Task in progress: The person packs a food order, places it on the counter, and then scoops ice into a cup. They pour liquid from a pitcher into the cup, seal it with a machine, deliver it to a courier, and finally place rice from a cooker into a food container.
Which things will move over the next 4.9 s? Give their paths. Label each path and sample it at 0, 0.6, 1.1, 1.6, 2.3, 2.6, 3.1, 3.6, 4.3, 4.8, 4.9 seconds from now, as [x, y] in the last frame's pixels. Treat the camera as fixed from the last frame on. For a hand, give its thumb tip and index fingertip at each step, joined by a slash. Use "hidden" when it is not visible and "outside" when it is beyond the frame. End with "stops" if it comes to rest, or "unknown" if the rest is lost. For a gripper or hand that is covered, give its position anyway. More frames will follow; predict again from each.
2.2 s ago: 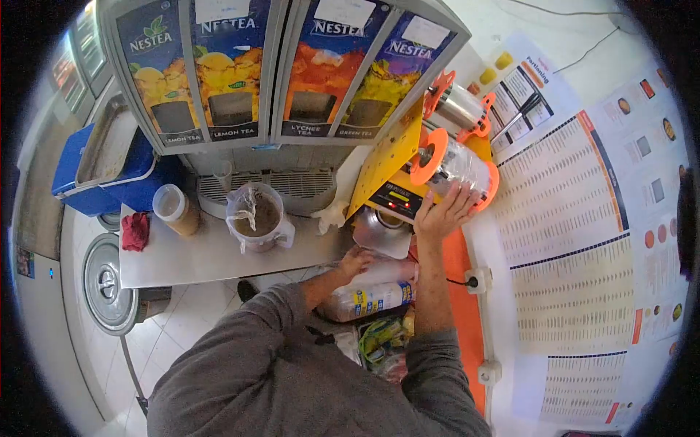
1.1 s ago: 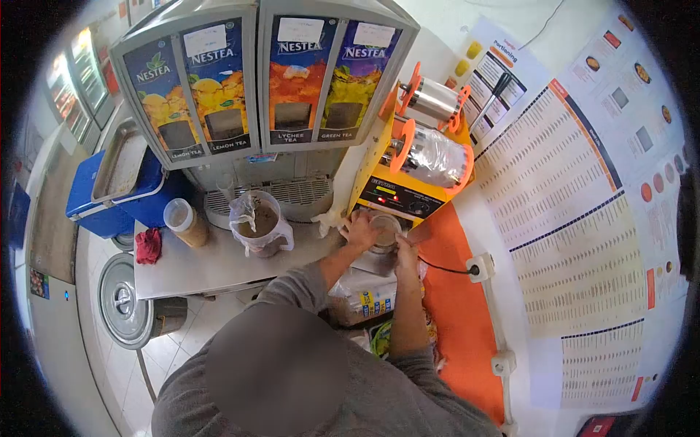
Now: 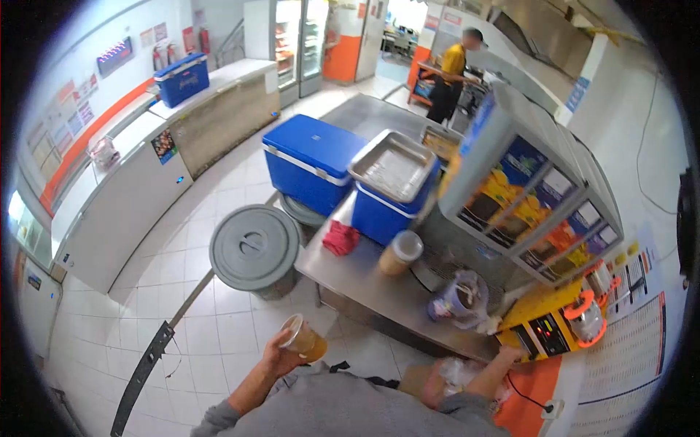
sealed plastic cup of tea: [303, 340] [185, 259] [80, 273] [57, 338] hidden hidden hidden hidden hidden hidden hidden
left hand: [287, 330]/[304, 323] [177, 258]/[193, 258] [100, 337]/[104, 336] [65, 379]/[68, 378] unknown
right hand: [530, 351]/[527, 344] [180, 269]/[184, 245] [88, 282]/[81, 272] [63, 341]/[56, 333] unknown

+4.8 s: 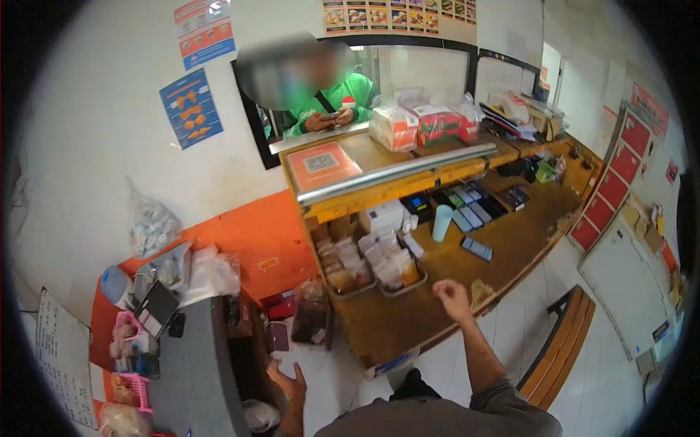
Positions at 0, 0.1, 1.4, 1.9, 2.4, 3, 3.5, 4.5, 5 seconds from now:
bagged orange and white food box: [394, 127] [394, 127] [403, 128] [361, 140] [337, 137] [338, 132] [338, 132] hidden hidden
clear plastic bag: hidden hidden hidden hidden hidden hidden hidden [158, 262] [130, 393]
left hand: [293, 365]/[278, 361] [308, 307]/[296, 302] [382, 252]/[378, 253] [378, 289]/[375, 289] [374, 412]/[368, 415] outside outside [169, 419]/[167, 420] [147, 425]/[147, 425]
right hand: [438, 288]/[436, 287] [455, 215]/[454, 215] [420, 128]/[413, 117] [372, 110]/[367, 104] [333, 139]/[343, 124] [288, 378]/[285, 371] [184, 266]/[185, 265] [159, 271]/[162, 269] [117, 376]/[121, 373]

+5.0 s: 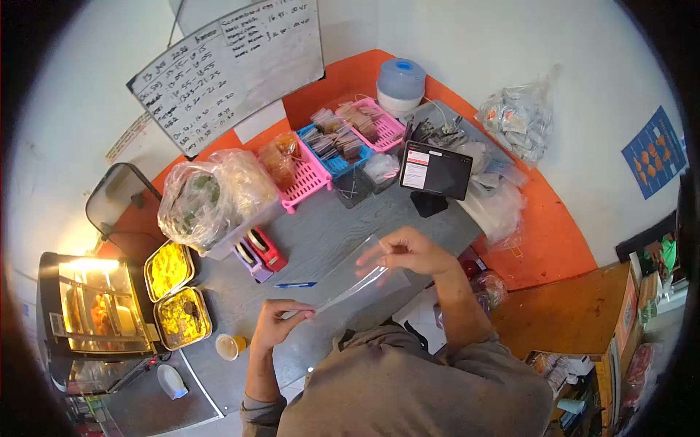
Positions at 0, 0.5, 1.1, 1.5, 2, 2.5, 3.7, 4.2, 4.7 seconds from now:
clear plastic bag: [355, 282] [307, 344] [309, 339] [321, 334] [300, 341] [292, 365] [299, 330] [318, 330] [345, 300]
left hand: [313, 316]/[312, 311] [305, 344]/[306, 341] [311, 345]/[303, 350] [320, 326]/[310, 325] [290, 347]/[282, 337] [302, 373]/[292, 368] [302, 333]/[302, 332] [328, 336]/[327, 340] [325, 317]/[320, 325]
right hand: [378, 264]/[390, 267] [309, 343]/[319, 337] [311, 345]/[322, 340] [327, 323]/[328, 318] [302, 331]/[301, 327] [283, 357]/[283, 355] [305, 322]/[304, 320] [330, 319]/[327, 319] [366, 283]/[365, 278]

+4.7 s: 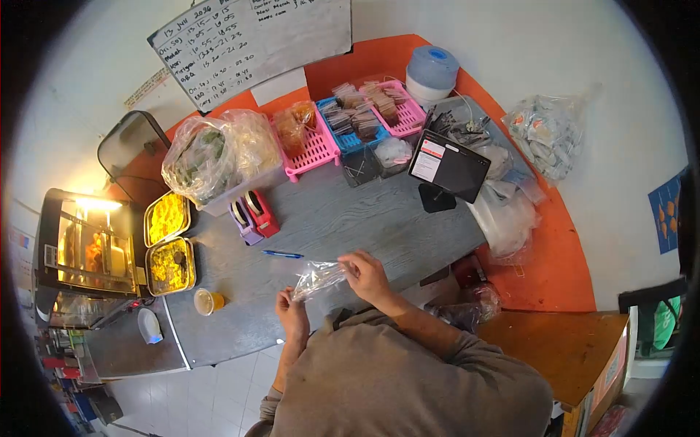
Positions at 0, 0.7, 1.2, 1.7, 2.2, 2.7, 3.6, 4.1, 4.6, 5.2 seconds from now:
sealed plastic cup of tea: [208, 302] [208, 302] [208, 302] [208, 302] [205, 297] [255, 296] [264, 297] [259, 297] [297, 290] [336, 282]
clear plastic bag: [319, 280] [304, 297] [265, 300] [236, 322] [226, 334] [254, 308] [260, 296] [248, 292] [292, 286] [337, 277]
left hand: [297, 293]/[290, 299] [284, 300]/[289, 297] [264, 309]/[254, 312] [231, 324]/[234, 326] [211, 336]/[217, 332] [247, 296]/[254, 295] [240, 306]/[236, 290] [247, 294]/[250, 288] [305, 296]/[313, 291] [330, 267]/[339, 273]
right hand: [343, 267]/[343, 262] [314, 288]/[323, 293] [267, 283]/[269, 278] [241, 328]/[236, 320] [208, 315]/[196, 289] [250, 310]/[243, 284] [261, 281]/[269, 278] [246, 287]/[244, 278] [284, 286]/[287, 280] [427, 188]/[432, 175]

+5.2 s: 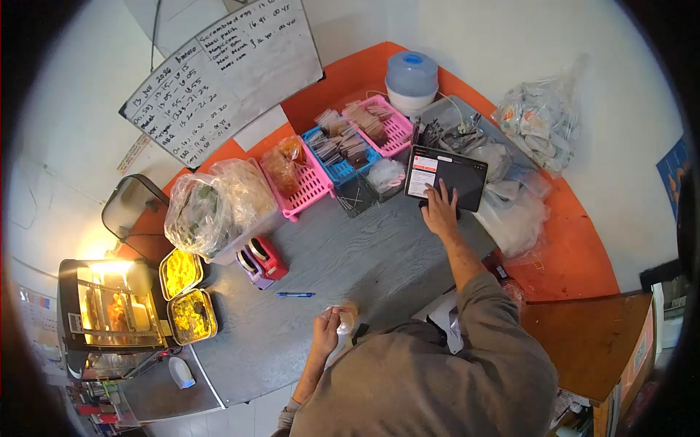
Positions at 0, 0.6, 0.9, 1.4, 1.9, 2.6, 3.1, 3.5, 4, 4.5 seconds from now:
left hand: [336, 309]/[347, 312] [339, 307]/[346, 316] [339, 311]/[341, 307] [326, 317]/[325, 320] [346, 330]/[340, 335] outside unknown
right hand: [425, 207]/[428, 193] [349, 309]/[344, 299] [350, 315]/[349, 312] [334, 321]/[333, 318] [345, 284]/[347, 284] [297, 260]/[303, 231] [213, 386]/[209, 373] [176, 391]/[181, 394] outside [142, 433]/[141, 432]

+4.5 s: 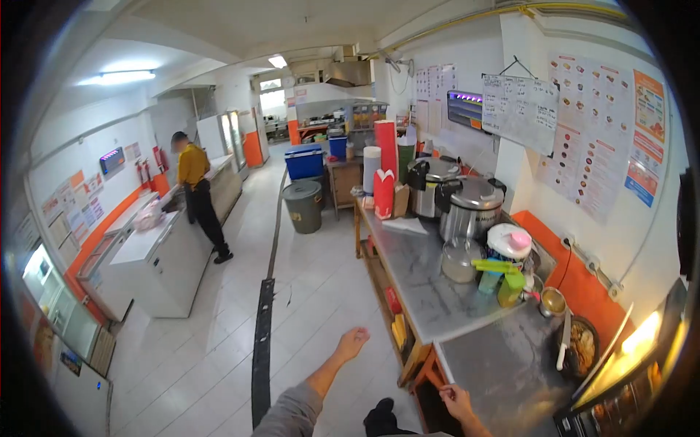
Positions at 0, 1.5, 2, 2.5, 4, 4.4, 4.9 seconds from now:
navy and white paper food box: hidden hidden hidden [436, 156] [407, 242] [407, 249] [412, 239]

